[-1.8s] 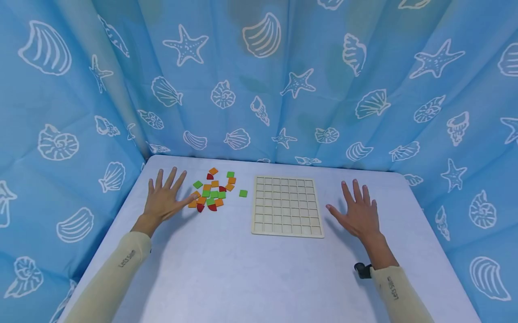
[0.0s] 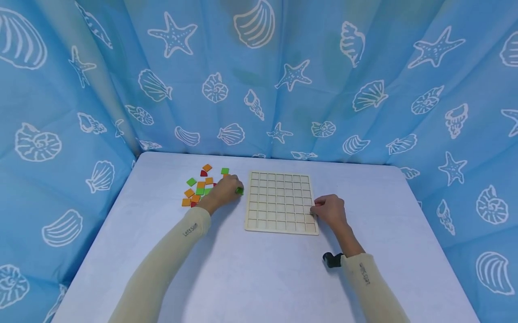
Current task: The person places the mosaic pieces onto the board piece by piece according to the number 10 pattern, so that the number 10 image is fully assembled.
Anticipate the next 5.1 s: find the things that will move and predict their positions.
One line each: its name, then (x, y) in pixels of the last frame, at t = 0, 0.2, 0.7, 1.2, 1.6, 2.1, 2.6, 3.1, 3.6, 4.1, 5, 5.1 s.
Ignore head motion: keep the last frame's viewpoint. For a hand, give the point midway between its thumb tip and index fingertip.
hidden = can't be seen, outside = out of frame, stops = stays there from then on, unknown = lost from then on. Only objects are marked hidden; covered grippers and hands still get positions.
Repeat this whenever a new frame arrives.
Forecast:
green square tile: (240, 190) (239, 190) (250, 182) (255, 180) stops
green square tile: (225, 170) (225, 170) (225, 170) (225, 170) (225, 170) (225, 170) (225, 170) (225, 171) (225, 171) (229, 171) (261, 181) (262, 180)
left hand: (247, 192) (247, 192) (257, 183) (262, 181) (262, 182) (259, 180) (233, 170) (232, 173) (234, 175) (236, 173) (268, 181) (269, 182)

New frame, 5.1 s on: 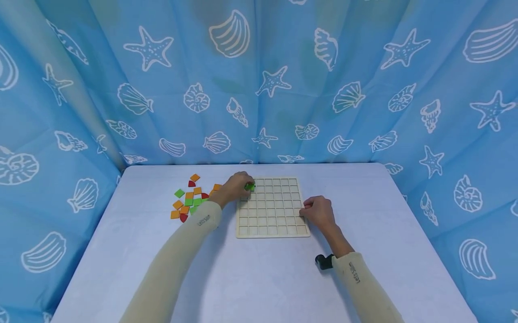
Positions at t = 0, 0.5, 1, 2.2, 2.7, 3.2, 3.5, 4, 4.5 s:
orange square tile: (217, 187) (217, 187) (217, 187) (217, 186) (217, 186) (219, 187) (229, 186) (246, 195) (252, 196)
left hand: (257, 187) (258, 188) (258, 189) (227, 187) (227, 187) (228, 189) (236, 186) (252, 195) (258, 196)

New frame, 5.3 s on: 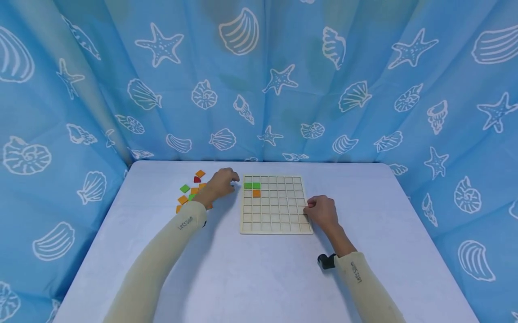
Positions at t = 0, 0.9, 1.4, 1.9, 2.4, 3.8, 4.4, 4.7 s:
orange square tile: hidden (216, 189) (227, 189) (249, 195) (256, 199) stops
left hand: (242, 184) (225, 191) (234, 189) (256, 194) (261, 199) (232, 189) (201, 198) (201, 199)

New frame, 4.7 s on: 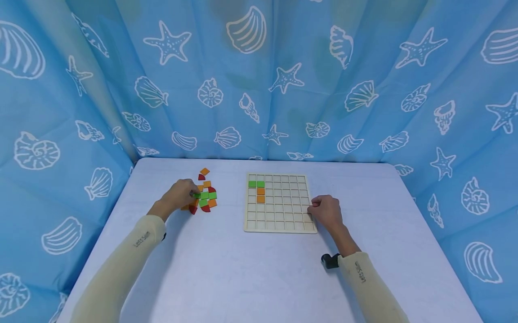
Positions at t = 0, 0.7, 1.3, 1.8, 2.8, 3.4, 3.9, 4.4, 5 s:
green square tile: (197, 195) (197, 192) (198, 193) (217, 190) (260, 204) stops
left hand: (205, 197) (208, 195) (209, 197) (225, 191) (266, 204) (268, 206) (266, 209) (247, 200) (200, 199)

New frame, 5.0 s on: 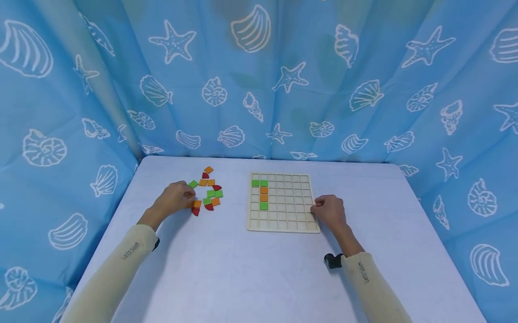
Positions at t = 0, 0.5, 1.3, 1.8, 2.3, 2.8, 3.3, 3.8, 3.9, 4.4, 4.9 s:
orange square tile: (188, 204) (187, 203) (189, 199) (224, 197) (252, 202) (254, 204) stops
left hand: (203, 198) (198, 204) (201, 202) (232, 197) (259, 203) (263, 203) (262, 204) (262, 205) (262, 205) (240, 189) (198, 192)

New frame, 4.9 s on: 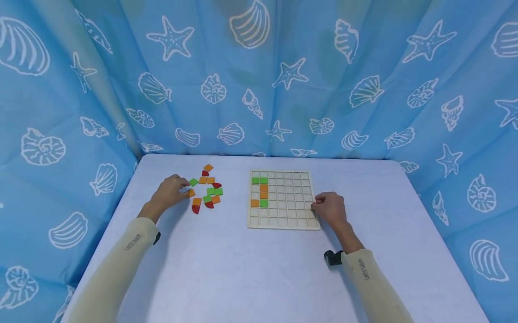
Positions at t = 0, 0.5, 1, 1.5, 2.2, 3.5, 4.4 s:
orange square tile: (191, 193) (191, 193) (192, 190) (224, 186) (268, 199) (273, 204) (273, 204)
left hand: (198, 190) (200, 194) (202, 192) (233, 188) (275, 199) (280, 205) (237, 177)

